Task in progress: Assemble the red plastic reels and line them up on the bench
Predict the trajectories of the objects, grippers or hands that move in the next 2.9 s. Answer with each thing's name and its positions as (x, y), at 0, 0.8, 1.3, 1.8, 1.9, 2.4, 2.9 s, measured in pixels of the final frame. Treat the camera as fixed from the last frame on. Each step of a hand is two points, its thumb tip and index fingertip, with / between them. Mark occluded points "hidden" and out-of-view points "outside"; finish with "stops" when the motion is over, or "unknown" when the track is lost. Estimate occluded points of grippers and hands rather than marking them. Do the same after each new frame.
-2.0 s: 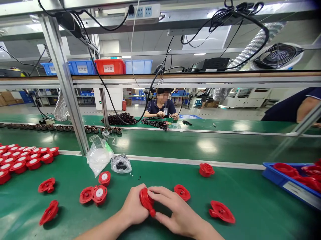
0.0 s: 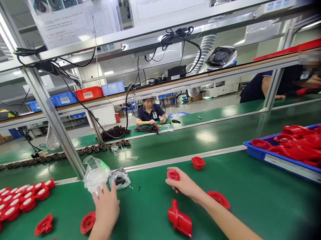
red reel body with white disc: (112, 200) (148, 208) (144, 207) (144, 210) (144, 210) (143, 213) (144, 199)
red reel cover with spout: (173, 175) (163, 176) (151, 206) (149, 212) (149, 212) (149, 215) (148, 200)
left hand: (117, 200)/(119, 183) (160, 218)/(153, 207) (155, 216)/(152, 209) (153, 220)/(151, 214) (154, 220)/(151, 214) (154, 220)/(152, 216) (153, 210)/(148, 194)
right hand: (168, 183)/(167, 174) (164, 184)/(159, 173) (159, 220)/(146, 197) (162, 225)/(145, 202) (163, 225)/(145, 203) (154, 231)/(144, 207) (153, 212)/(147, 194)

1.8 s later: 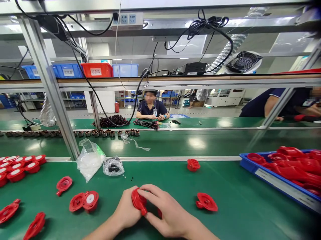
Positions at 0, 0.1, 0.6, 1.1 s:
red reel body with white disc: (135, 199) (136, 199) (134, 201) (136, 189)
red reel cover with spout: (140, 201) (140, 201) (139, 204) (140, 190)
left hand: (142, 208)/(140, 203) (142, 209)/(141, 203) (143, 209)/(141, 204) (142, 199)/(140, 184)
right hand: (151, 215)/(138, 192) (151, 215)/(138, 193) (142, 218)/(135, 196) (144, 202)/(141, 184)

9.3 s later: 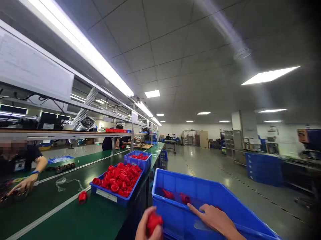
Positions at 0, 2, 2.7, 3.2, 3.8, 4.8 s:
red reel body with white disc: (154, 223) (103, 200) (110, 193) (116, 187) stops
blue tray of red parts: (118, 183) (116, 178) (120, 175) (127, 166) (136, 165) (139, 163)
left hand: (160, 218)/(153, 205) (105, 191)/(102, 188) (112, 184)/(109, 182) (118, 179)/(114, 180) (118, 180)/(116, 180) (119, 180)/(118, 180)
right hand: (188, 202)/(200, 219) (114, 205)/(120, 194) (117, 192)/(126, 188) (128, 175)/(134, 174) (141, 172)/(147, 172) (141, 170)/(146, 168)

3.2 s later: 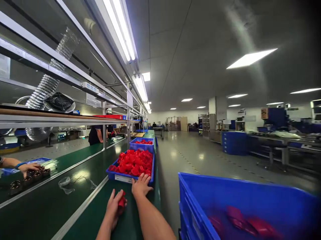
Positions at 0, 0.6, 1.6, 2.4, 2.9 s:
red reel body with white disc: (121, 202) (122, 207) (124, 208) (116, 203) outside
blue tray of red parts: (133, 167) (142, 162) (144, 158) stops
left hand: (123, 190)/(114, 191) (124, 192)/(118, 190) (125, 193)/(122, 191) (122, 194)/(118, 197) outside
right hand: (135, 178)/(142, 174) (150, 170)/(156, 168) (147, 166)/(152, 163) (133, 186)/(136, 182) (129, 236)/(128, 226)

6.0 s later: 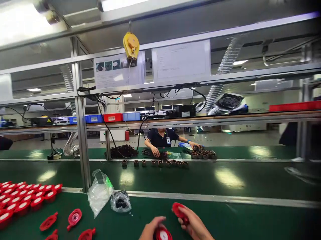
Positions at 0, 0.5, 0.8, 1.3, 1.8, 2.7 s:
red reel body with white disc: (162, 235) (158, 223) (155, 223) (156, 227) (156, 232) (157, 236)
red reel cover with spout: (180, 212) (174, 211) (170, 212) (167, 214) (161, 232) (161, 238)
left hand: outside/(164, 218) (165, 236)/(161, 214) (166, 236)/(161, 219) outside/(158, 229) outside/(162, 235) outside/(163, 239)
right hand: (176, 207)/(174, 206) (173, 211)/(170, 209) (173, 222)/(166, 208) (170, 227)/(166, 207) outside/(159, 224) outside/(159, 231)

